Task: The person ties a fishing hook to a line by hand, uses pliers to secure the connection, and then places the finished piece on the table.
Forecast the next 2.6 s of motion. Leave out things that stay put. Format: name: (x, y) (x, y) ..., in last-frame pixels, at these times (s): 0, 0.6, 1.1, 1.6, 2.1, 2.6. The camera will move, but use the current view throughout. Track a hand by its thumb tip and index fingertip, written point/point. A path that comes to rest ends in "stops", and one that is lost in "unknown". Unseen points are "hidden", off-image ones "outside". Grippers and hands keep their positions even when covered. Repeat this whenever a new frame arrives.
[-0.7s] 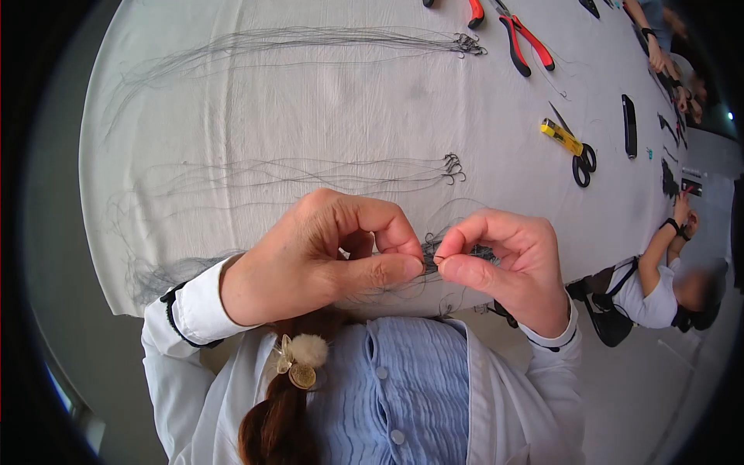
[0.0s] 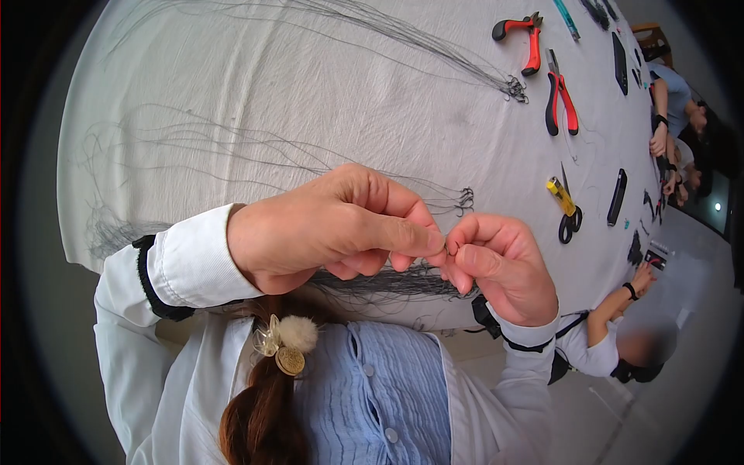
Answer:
left hand: (437, 241)/(432, 258) (434, 236)/(429, 254) (431, 240)/(424, 256) (427, 250)/(425, 258) (425, 261)/(421, 266) (429, 267)/(425, 268)
right hand: (461, 251)/(443, 252) (460, 254)/(434, 269) (456, 257)/(429, 271) (457, 258)/(437, 264) (456, 263)/(458, 257) (460, 276)/(465, 254)

